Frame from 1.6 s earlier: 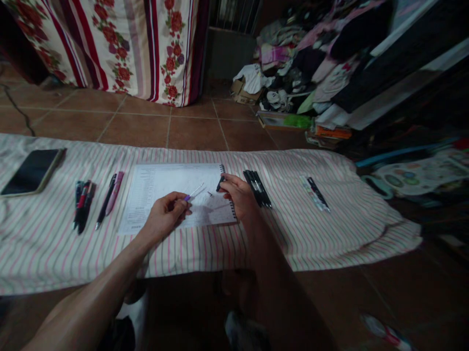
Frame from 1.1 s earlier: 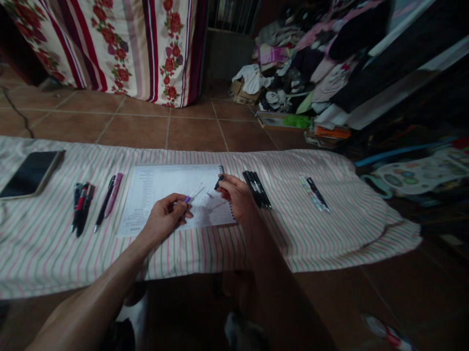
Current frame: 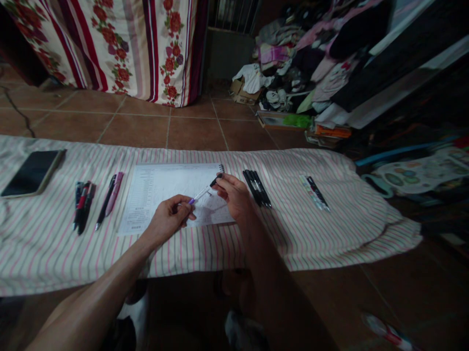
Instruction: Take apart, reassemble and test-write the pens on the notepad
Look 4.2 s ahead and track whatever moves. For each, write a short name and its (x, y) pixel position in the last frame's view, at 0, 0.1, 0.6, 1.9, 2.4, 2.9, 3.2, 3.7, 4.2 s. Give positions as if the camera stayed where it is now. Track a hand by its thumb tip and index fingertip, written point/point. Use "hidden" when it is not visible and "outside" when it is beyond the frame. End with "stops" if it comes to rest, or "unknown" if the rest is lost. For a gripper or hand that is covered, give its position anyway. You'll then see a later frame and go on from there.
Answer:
right hand: (216, 178)/(217, 176) (216, 178)/(217, 176) (215, 178)/(216, 176) (212, 179)/(214, 176) (211, 180)/(213, 177) (210, 180)/(212, 177) (211, 180)/(213, 176) (222, 176)/(222, 174) (202, 185)/(202, 186)

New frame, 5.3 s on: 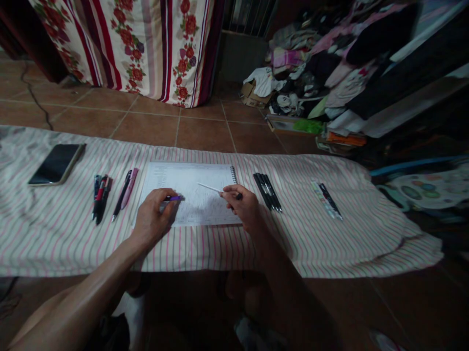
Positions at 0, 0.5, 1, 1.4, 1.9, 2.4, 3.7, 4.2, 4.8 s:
purple and black pen barrel: (174, 198) (167, 206) (166, 206) (173, 206) (176, 202) (171, 197) (174, 195) stops
black pen section with clip: (237, 196) (235, 196) (233, 197) (229, 195) (224, 194) stops
thin white ink refill: (210, 188) (205, 196) (203, 196) (203, 196) (203, 196) (203, 196) (203, 196) (203, 196) (208, 194)
left hand: (175, 202)/(178, 198) (171, 207)/(165, 206) (173, 208)/(167, 204) (179, 209)/(176, 204) (180, 205)/(182, 199) (172, 199)/(174, 195) (178, 196)/(179, 194) stops
right hand: (222, 193)/(223, 192) (219, 202)/(214, 200) (232, 199)/(228, 183) (237, 199)/(233, 178) (229, 196)/(227, 181) (231, 194)/(228, 186) (224, 199)/(222, 198) (219, 204)/(219, 204) (222, 201)/(221, 201)

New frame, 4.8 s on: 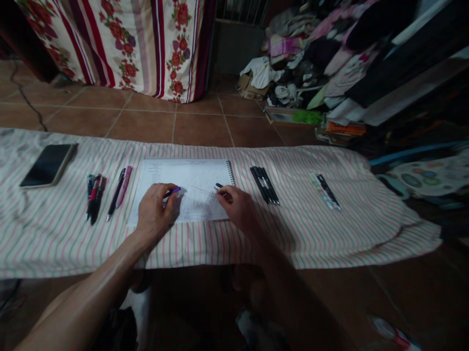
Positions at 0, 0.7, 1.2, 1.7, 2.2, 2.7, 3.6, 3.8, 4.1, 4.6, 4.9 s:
purple and black pen barrel: (172, 191) (173, 191) (176, 192) (180, 194) (189, 195) stops
left hand: (176, 193)/(177, 191) (175, 192)/(178, 190) (178, 193)/(181, 191) (183, 195)/(185, 192) (191, 197)/(193, 194) stops
right hand: (219, 195)/(217, 196) (222, 191)/(217, 190) (220, 191)/(214, 191) (219, 192)/(213, 192) (211, 194)/(208, 182) (213, 192)/(210, 178) (212, 191)/(209, 178) (212, 192)/(209, 178) (212, 193)/(208, 178) (209, 192)/(209, 179) (207, 191)/(207, 180)

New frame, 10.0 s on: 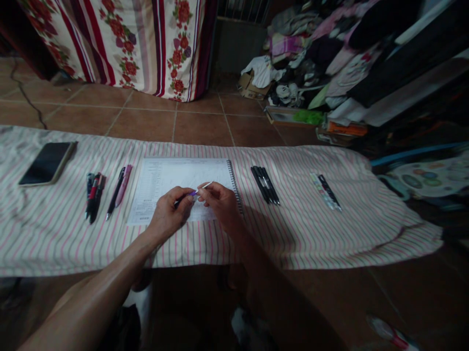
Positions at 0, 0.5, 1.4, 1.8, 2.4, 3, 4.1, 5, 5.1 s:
purple and black pen barrel: (190, 195) (189, 195) (180, 192) (179, 190) (185, 191) (186, 193) (193, 200) stops
black pen section with clip: (215, 193) (215, 193) (219, 188) (221, 187) (222, 187) (225, 179) (226, 175) (222, 175) (222, 176)
thin white ink refill: (204, 186) (204, 186) (184, 170) (183, 169) (191, 173) (194, 176) (205, 185) (209, 190) (209, 190)
left hand: (192, 196)/(196, 194) (193, 197)/(196, 194) (184, 184)/(186, 186) (185, 185)/(183, 184) (191, 190)/(188, 187) (193, 192)/(191, 190) (201, 198)/(199, 199) (204, 201)/(203, 204) (204, 201)/(203, 204)
right hand: (199, 190)/(198, 191) (200, 189)/(199, 191) (219, 184)/(216, 180) (226, 188)/(221, 184) (223, 190)/(220, 184) (225, 179)/(221, 177) (228, 173)/(227, 175) (224, 176)/(222, 176) (223, 176)/(222, 176)

